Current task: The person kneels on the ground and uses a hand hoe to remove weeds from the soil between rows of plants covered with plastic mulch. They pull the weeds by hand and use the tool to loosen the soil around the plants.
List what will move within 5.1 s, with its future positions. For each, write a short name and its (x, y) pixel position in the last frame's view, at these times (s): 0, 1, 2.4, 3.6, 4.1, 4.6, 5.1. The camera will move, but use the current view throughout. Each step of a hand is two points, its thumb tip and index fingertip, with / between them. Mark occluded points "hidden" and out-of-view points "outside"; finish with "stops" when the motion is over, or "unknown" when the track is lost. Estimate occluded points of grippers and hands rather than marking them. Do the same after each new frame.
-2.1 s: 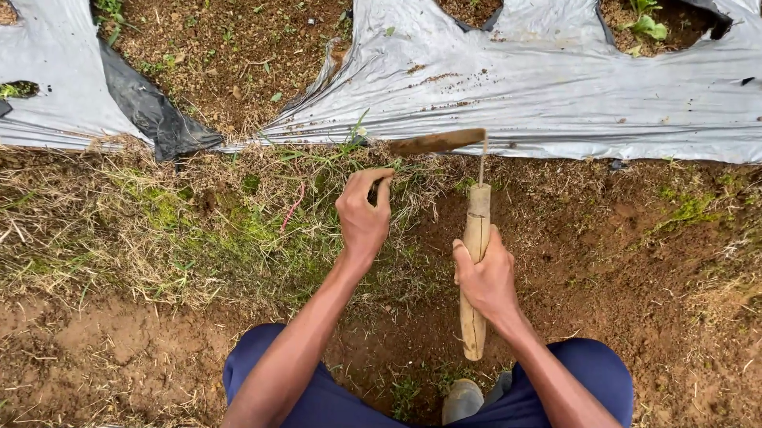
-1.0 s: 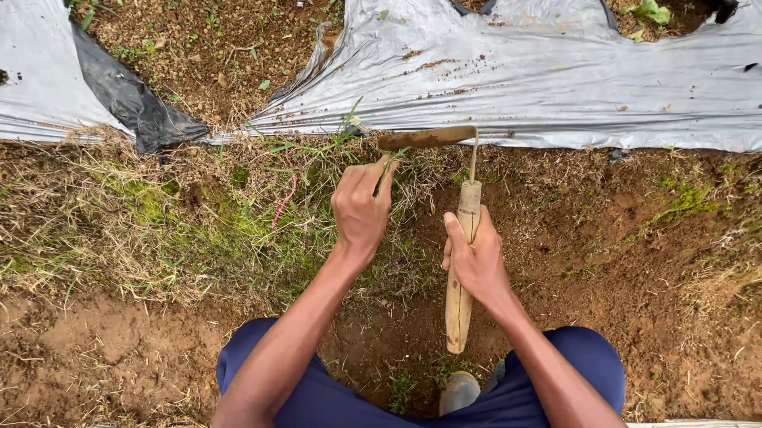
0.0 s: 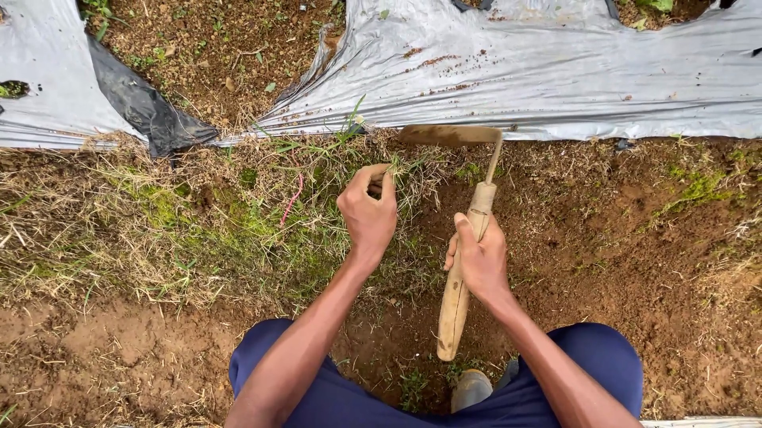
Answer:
hand hoe with wooden handle: (479, 210) (461, 223) (446, 239) (509, 237) (466, 228) (466, 221) (476, 216)
left hand: (386, 180)/(388, 171) (381, 188)/(383, 180) (386, 177)/(386, 184) (387, 185)/(390, 186) (404, 184)/(391, 188) (390, 182)/(391, 190) (389, 196)/(391, 200)
right hand: (469, 222)/(459, 228) (449, 232)/(440, 241) (447, 231)/(422, 242) (490, 230)/(469, 240) (460, 227)/(445, 240) (460, 223)/(448, 236) (459, 214)/(453, 224)

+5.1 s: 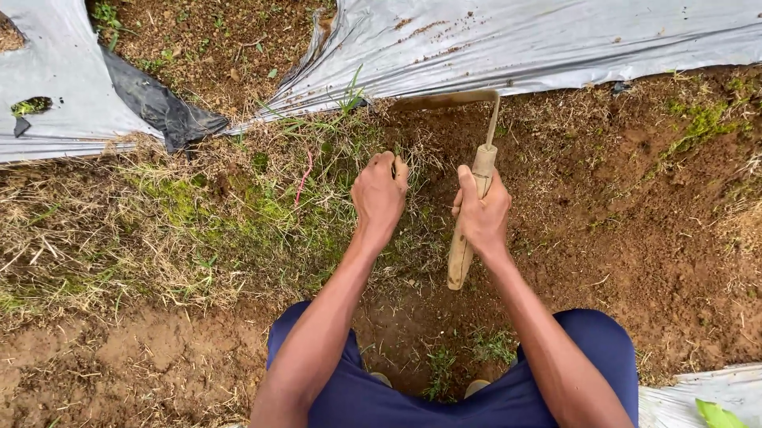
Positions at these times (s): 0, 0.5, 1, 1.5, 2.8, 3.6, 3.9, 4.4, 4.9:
hand hoe with wooden handle: (482, 170) (473, 180) (488, 181) (483, 195) (469, 202) (472, 197) (472, 199) (473, 203) (463, 204)
tuft of dry grassy weeds: (402, 157) (407, 151) (414, 163) (414, 165) (409, 167) (403, 170) (405, 177) (410, 182) (409, 183)
left hand: (395, 163)/(398, 169) (418, 161)/(393, 161) (407, 172)/(402, 172) (404, 173)/(403, 176) (404, 180)/(397, 180) (399, 177)/(397, 190) (402, 180)/(405, 195) (400, 188)/(404, 194) (399, 194)/(406, 198)
right hand: (465, 171)/(461, 182) (461, 184)/(457, 194) (469, 182)/(464, 194) (470, 201)/(465, 209) (457, 206)/(452, 217) (454, 204)/(449, 217) (455, 203)/(448, 216) (453, 204)/(448, 212) (445, 212)/(442, 220)

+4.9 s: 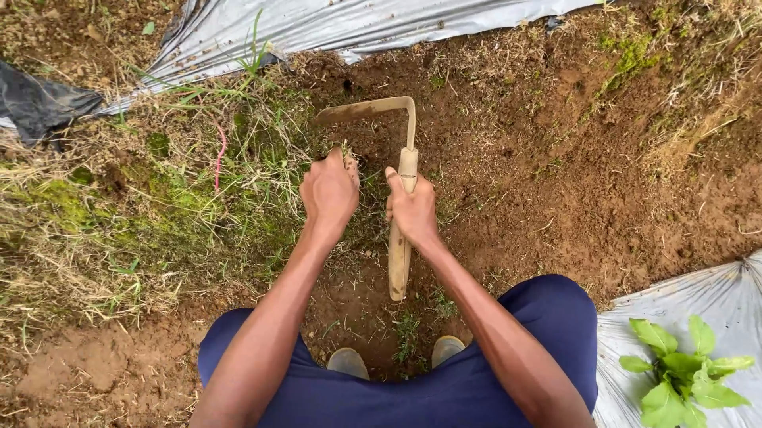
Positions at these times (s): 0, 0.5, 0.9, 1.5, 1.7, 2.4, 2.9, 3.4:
hand hoe with wooden handle: (407, 171) (426, 170) (424, 171) (416, 175) (418, 176) (414, 182) (407, 196) (411, 177)
tuft of dry grassy weeds: (346, 155) (355, 176) hidden hidden hidden hidden hidden hidden
left hand: (337, 168)/(347, 171) (341, 189)/(346, 186) (354, 164)/(345, 161) (359, 144)/(353, 135) (356, 141)/(355, 135) (334, 164)/(345, 142) (319, 161)/(335, 135) (329, 148)/(321, 145)
right hand: (390, 181)/(388, 191) (408, 175)/(403, 185) (406, 177)/(401, 188) (403, 178)/(399, 187) (403, 179)/(400, 189) (401, 187)/(398, 195) (393, 200)/(392, 211) (396, 184)/(396, 195)

